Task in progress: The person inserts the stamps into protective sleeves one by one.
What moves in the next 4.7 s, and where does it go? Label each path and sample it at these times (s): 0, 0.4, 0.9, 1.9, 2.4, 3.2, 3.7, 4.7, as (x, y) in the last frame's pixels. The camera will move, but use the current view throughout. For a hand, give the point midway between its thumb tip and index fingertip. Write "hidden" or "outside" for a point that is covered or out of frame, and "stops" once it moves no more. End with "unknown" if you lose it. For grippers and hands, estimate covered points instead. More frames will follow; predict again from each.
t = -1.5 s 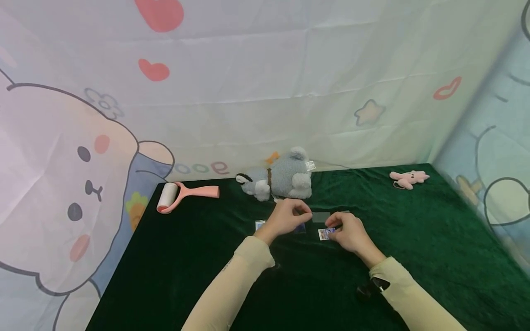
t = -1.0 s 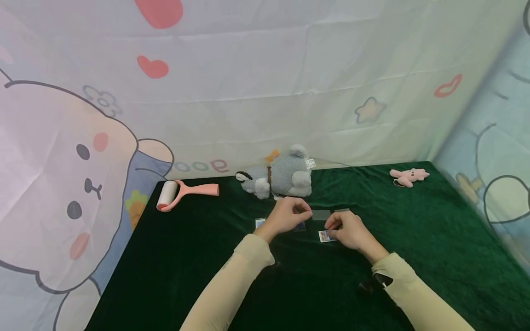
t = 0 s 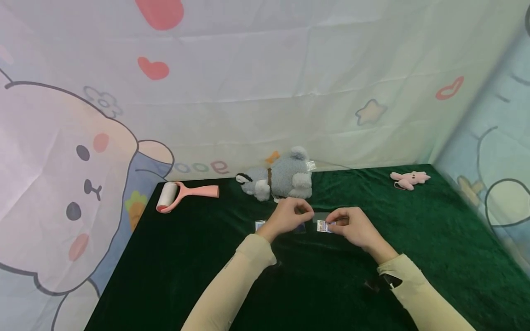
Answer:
blue and white picture stamp: (326, 226) (328, 219) (332, 220) (330, 218) (330, 219) (321, 213) stops
clear plastic sleeve: (321, 216) (321, 216) (320, 217) (319, 216) (319, 215) (305, 214) stops
left hand: (308, 211) (312, 213) (314, 210) (313, 212) (312, 207) (298, 209) (298, 212) (298, 214)
right hand: (322, 220) (324, 216) (327, 214) (327, 214) (326, 214) (320, 209) stops

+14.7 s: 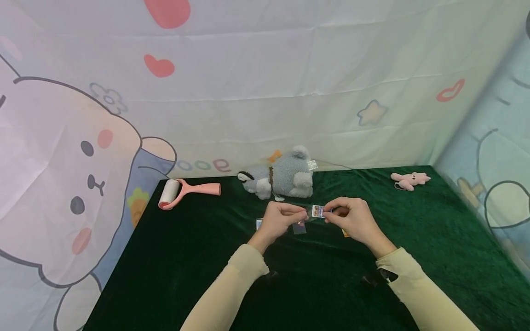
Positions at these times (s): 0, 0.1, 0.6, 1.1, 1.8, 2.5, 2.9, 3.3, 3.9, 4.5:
blue and white picture stamp: (320, 211) (321, 211) (322, 212) (321, 213) (319, 213) (320, 215) (319, 216) (318, 217) (318, 218) (316, 221)
left hand: (301, 210) (301, 209) (301, 209) (301, 209) (302, 209) (303, 209) (303, 210) (304, 211) (307, 212) (307, 219)

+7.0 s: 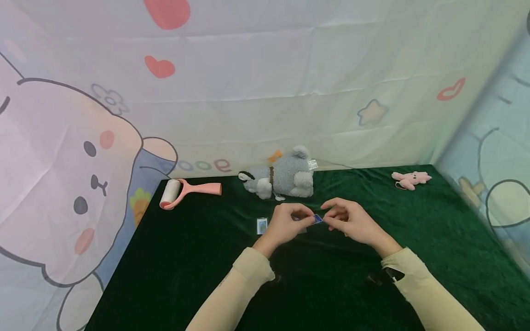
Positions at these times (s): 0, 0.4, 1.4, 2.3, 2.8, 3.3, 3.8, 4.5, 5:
left hand: (310, 214) (311, 215) (311, 217) (307, 212) (317, 212) (324, 210) (332, 210) stops
right hand: (318, 210) (325, 211) (329, 213) (332, 213) (340, 213) (346, 220) stops

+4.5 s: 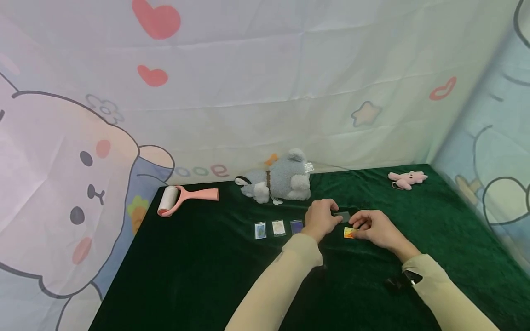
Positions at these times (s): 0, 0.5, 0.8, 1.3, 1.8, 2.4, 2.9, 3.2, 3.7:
yellow and orange stamp: (352, 233) (352, 232) (353, 229) (354, 229) (352, 226) (345, 220) (336, 217) (334, 213) (330, 210)
clear plastic sleeve: (342, 217) (340, 218) (340, 218) (340, 219) (335, 216) (324, 220) (320, 216) stops
left hand: (334, 209) (333, 210) (332, 210) (333, 212) (329, 206) (318, 213) (312, 214) stops
right hand: (344, 224) (344, 220) (346, 218) (347, 219) (347, 219) (341, 215) (332, 213) (330, 210) (325, 209)

